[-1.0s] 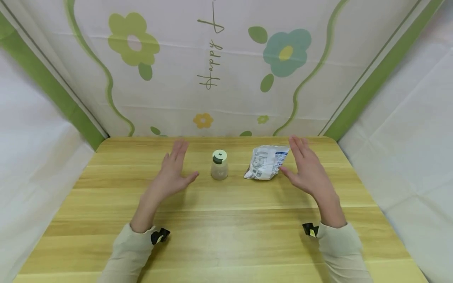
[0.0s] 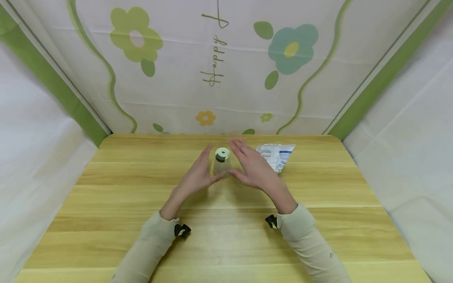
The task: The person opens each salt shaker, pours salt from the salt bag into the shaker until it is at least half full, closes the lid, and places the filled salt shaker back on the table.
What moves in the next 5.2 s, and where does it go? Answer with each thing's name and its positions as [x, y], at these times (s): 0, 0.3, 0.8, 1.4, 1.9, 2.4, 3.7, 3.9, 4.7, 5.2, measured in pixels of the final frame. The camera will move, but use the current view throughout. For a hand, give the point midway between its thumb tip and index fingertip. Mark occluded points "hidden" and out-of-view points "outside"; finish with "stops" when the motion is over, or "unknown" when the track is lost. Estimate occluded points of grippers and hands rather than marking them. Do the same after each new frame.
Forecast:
left hand: [217, 161] [221, 164] [222, 164] [223, 165] [223, 168] stops
right hand: [229, 157] [224, 156] [218, 153] [219, 158] [218, 160] [218, 162] [216, 162] [218, 163] [218, 160] [215, 160]

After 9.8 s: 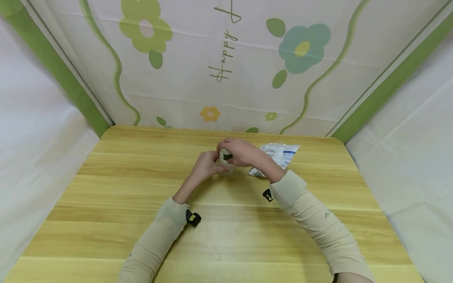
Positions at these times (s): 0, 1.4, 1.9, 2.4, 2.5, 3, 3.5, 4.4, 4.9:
pale green salt shaker lid: [226, 155] [225, 152] [225, 154] [226, 154] [226, 155] [231, 163] [237, 180] [241, 198] [242, 201]
right hand: [223, 158] [220, 156] [224, 156] [226, 155] [227, 156] [230, 163] [235, 183] [239, 201] [240, 204]

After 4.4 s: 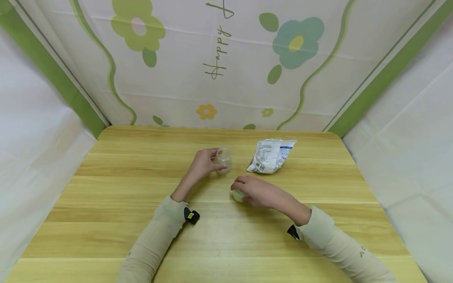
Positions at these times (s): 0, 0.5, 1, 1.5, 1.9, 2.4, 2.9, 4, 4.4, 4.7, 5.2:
right hand: [237, 197] [238, 201] [237, 199] [259, 177] [282, 175] [280, 163] [270, 161] [269, 159] [270, 161] [271, 161] [266, 161]

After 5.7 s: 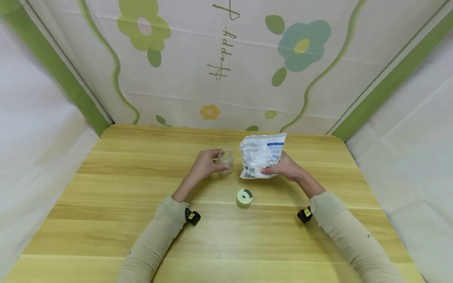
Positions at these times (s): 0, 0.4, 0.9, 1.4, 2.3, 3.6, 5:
white and blue salt bag: [261, 156] [257, 153] [253, 151] [250, 149] [249, 147] [248, 145] [251, 143]
right hand: [261, 163] [259, 160] [256, 158] [257, 156] [257, 154] [257, 151] [260, 147]

